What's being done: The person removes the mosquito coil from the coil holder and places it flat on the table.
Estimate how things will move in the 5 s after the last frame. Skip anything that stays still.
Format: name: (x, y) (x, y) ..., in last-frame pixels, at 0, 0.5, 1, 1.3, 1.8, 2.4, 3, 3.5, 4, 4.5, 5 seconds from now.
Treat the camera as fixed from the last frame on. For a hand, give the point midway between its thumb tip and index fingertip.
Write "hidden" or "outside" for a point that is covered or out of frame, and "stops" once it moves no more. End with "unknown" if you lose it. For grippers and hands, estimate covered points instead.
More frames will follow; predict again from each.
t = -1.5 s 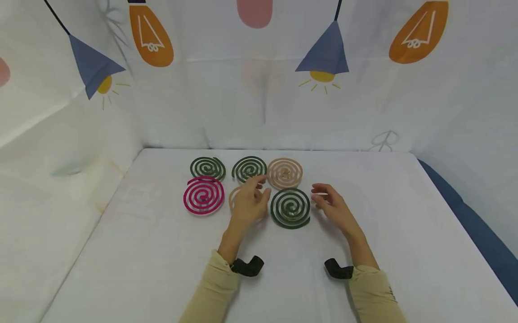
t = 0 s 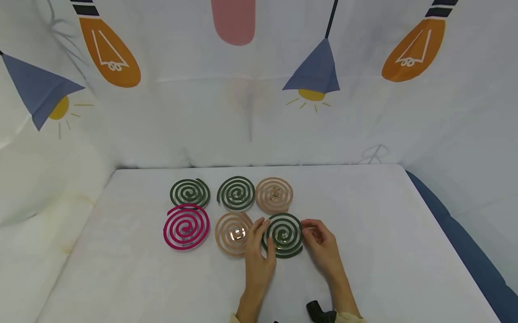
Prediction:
green mosquito coil: (282, 235) (286, 236) (289, 236) (289, 234) (291, 231) (301, 224) (314, 216) (323, 215) stops
left hand: (271, 233) (269, 233) (270, 230) (270, 229) (272, 228) (281, 223) (296, 215) (306, 214) (312, 215) (313, 215) (315, 220)
right hand: (304, 229) (306, 229) (309, 225) (310, 223) (313, 222) (324, 217) (338, 215) (347, 216) (348, 216) (348, 217) (348, 221)

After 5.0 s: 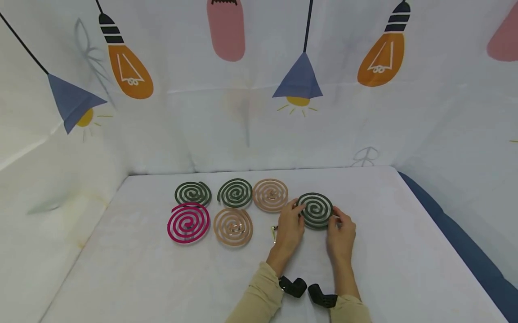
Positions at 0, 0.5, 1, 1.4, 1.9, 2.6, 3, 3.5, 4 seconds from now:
left hand: (305, 213) (305, 217) (305, 217) (304, 216) (306, 216) (310, 213) (307, 209) (286, 196) (266, 189)
right hand: (337, 215) (335, 216) (334, 216) (335, 215) (335, 215) (335, 215) (335, 213) (333, 206) (317, 199)

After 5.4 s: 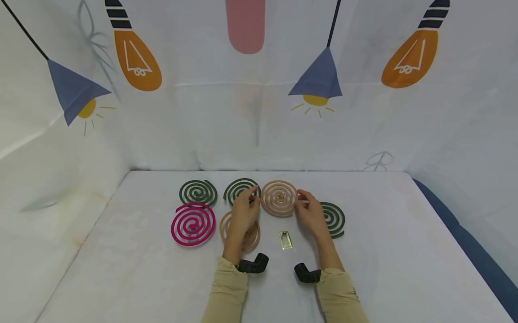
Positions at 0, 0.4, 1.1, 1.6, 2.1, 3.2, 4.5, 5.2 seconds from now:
tan mosquito coil: (279, 197) (278, 197) (276, 198) (277, 197) (278, 196) (287, 198) (294, 201) (303, 203)
left hand: (258, 193) (258, 194) (260, 195) (261, 195) (262, 193) (270, 196) (278, 198) (286, 201)
right hand: (298, 196) (298, 197) (296, 198) (296, 197) (298, 196) (306, 195) (314, 197) (322, 200)

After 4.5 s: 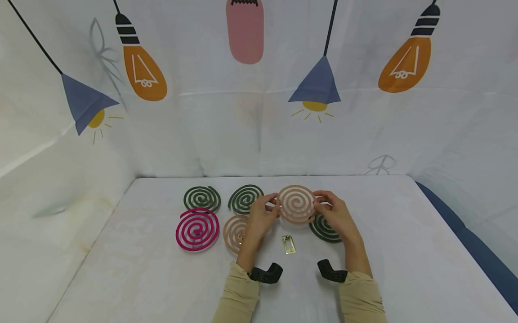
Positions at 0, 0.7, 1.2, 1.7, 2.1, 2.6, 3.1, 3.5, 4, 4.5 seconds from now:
tan mosquito coil: (296, 205) (305, 207) (311, 209) (315, 211) (318, 213) (320, 216) (323, 218) (326, 220) (328, 222) (328, 224)
left hand: (280, 202) (288, 205) (293, 208) (298, 211) (300, 212) (303, 215) (306, 218) (308, 220) (310, 223) (311, 225)
right hand: (315, 200) (324, 203) (330, 204) (334, 204) (335, 204) (338, 208) (340, 211) (344, 213) (345, 215) (346, 216)

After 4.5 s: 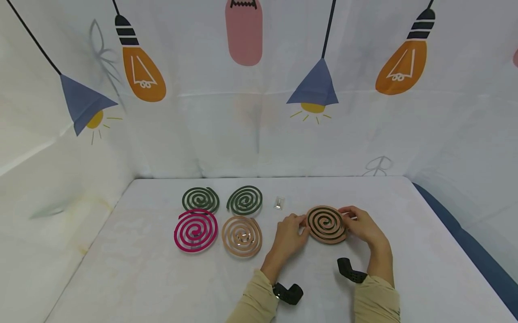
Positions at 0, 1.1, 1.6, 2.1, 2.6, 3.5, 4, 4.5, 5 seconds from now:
left hand: (310, 226) (312, 226) (312, 226) (310, 225) (301, 217) (277, 217) (259, 213) (240, 210) (232, 214)
right hand: (344, 217) (345, 218) (345, 218) (340, 211) (329, 206) (305, 208) (296, 211) (289, 211) (280, 215)

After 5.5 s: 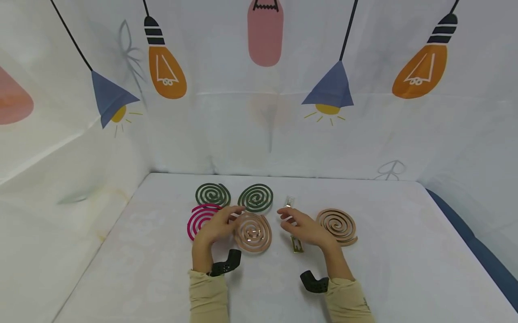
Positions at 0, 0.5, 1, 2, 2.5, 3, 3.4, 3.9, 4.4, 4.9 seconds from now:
tan mosquito coil: (253, 232) (254, 233) (258, 235) (261, 232) (265, 230) (269, 227) (275, 226) (281, 224) (285, 223) (288, 221)
left hand: (241, 219) (241, 223) (245, 229) (249, 225) (252, 222) (256, 219) (263, 218) (269, 216) (272, 213) (275, 212)
right hand: (280, 220) (278, 222) (274, 228) (275, 224) (279, 221) (285, 218) (290, 216) (295, 215) (299, 213) (303, 211)

